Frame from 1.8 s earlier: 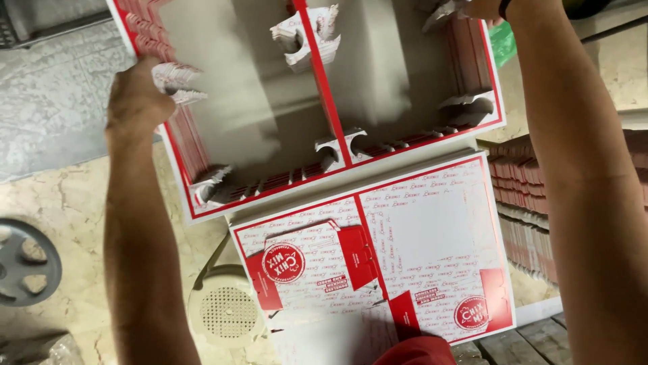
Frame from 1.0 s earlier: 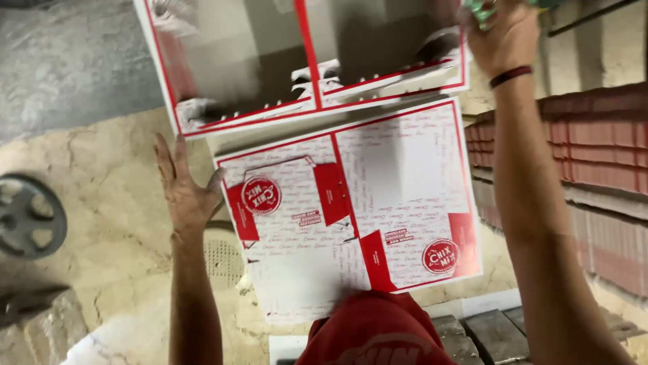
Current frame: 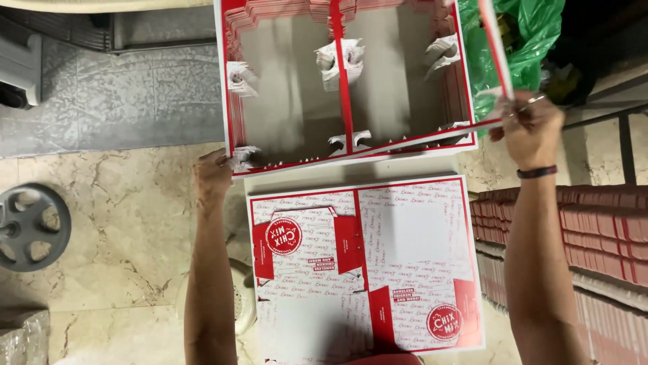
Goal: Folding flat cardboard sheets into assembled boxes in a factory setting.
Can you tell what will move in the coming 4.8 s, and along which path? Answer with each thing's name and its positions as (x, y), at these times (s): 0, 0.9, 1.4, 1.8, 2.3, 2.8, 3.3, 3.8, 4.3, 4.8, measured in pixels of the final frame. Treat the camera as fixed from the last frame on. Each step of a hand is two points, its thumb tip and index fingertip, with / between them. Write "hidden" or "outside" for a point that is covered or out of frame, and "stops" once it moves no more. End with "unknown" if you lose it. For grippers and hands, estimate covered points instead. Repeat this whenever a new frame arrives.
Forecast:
red and white cardboard offcut frame: (342, 51) (339, 54) (339, 55) (343, 50) (346, 63) (345, 64) (346, 66) (332, 95) stops
die-cut Chix Mix box blanks: (310, 289) (310, 289) (310, 289) (310, 289) (310, 289) (310, 289) (310, 289) (310, 289) (311, 282) (302, 301)
left hand: (234, 160)/(226, 149) (214, 143)/(210, 129) (190, 122)/(181, 100) (203, 136)/(197, 114) (225, 149)/(220, 134) (233, 154)/(227, 145) (258, 174)/(251, 142) (267, 261)/(237, 239) (319, 239)/(311, 204) (250, 257)/(264, 240)
right hand: (509, 102)/(502, 98) (494, 80)/(489, 77) (495, 83)/(497, 79) (517, 78)/(515, 76) (491, 117)/(491, 113) (477, 132)/(478, 126) (468, 130)/(477, 128) (476, 240)/(465, 237) outside/(365, 363) outside/(372, 355)

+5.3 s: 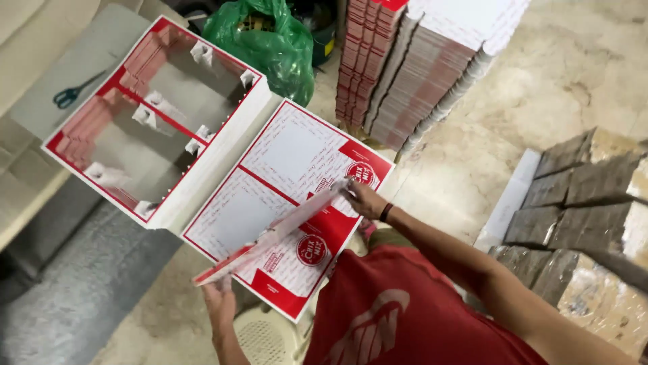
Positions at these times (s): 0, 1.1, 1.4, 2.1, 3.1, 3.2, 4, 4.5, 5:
die-cut Chix Mix box blanks: (275, 233) outside outside (450, 7) stops
printed two-panel Chix Mix cardboard sheets: (289, 203) (289, 203) (289, 203) (289, 203) (276, 194) (273, 193) (287, 205) (288, 206) (286, 200)
left hand: (225, 275)/(212, 270) outside outside (277, 198)/(252, 206) (266, 281)/(250, 287) (265, 280)/(250, 285) (283, 312)/(264, 312) (367, 174)/(334, 158) (340, 175)/(327, 147)
right hand: (341, 191)/(338, 189) outside outside (415, 141)/(416, 139) (369, 159)/(380, 151) (358, 154)/(370, 154) (376, 168)/(382, 176) (376, 175)/(393, 180) (359, 143)/(368, 156)

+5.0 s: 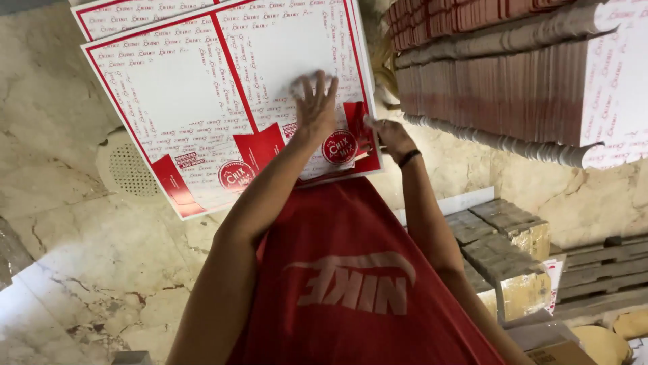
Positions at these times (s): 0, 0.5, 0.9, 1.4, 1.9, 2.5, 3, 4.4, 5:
printed two-panel Chix Mix cardboard sheets: (241, 99) (244, 103) (243, 88) (242, 101) (244, 101) (248, 103) (249, 108) (243, 113) (259, 115)
left hand: (322, 119)/(335, 75) (325, 89)/(323, 33) (330, 88)/(325, 34) (322, 86)/(320, 33) (274, 144)/(283, 97) (277, 135)/(286, 82) (242, 181)/(245, 138) (245, 148)/(272, 118) (186, 168)/(202, 131)
right hand: (366, 115)/(363, 129) (367, 92)/(358, 118) (374, 86)/(362, 129) (407, 128)/(401, 129) (290, 175)/(287, 169) (284, 172)/(288, 176) (242, 194)/(247, 189) (261, 187)/(259, 190) (193, 213)/(192, 219)

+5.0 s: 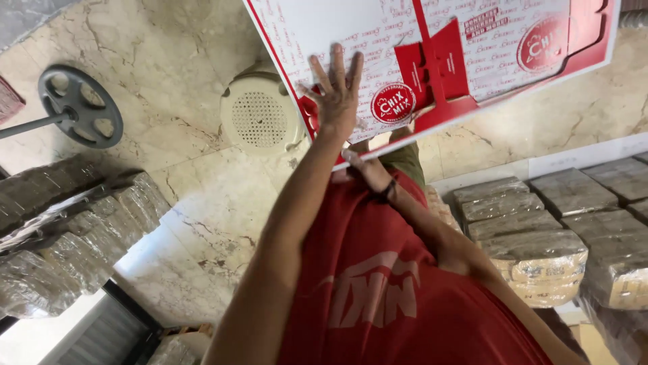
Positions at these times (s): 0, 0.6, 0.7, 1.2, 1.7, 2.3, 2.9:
printed two-panel Chix Mix cardboard sheets: (422, 25) (412, 13) (415, 3) outside outside outside (412, 3)
left hand: (334, 102)/(359, 52) (303, 112)/(290, 111) (304, 104)/(296, 104) (313, 83)/(312, 84) (304, 97)/(316, 97) (273, 80)/(289, 94) (321, 133)/(330, 126)
right hand: (345, 154)/(340, 162) (305, 176)/(321, 166) (339, 186)/(337, 186) (320, 102)/(330, 99) (305, 86)/(323, 102) (285, 92)/(304, 96) (425, 86)/(462, 66)

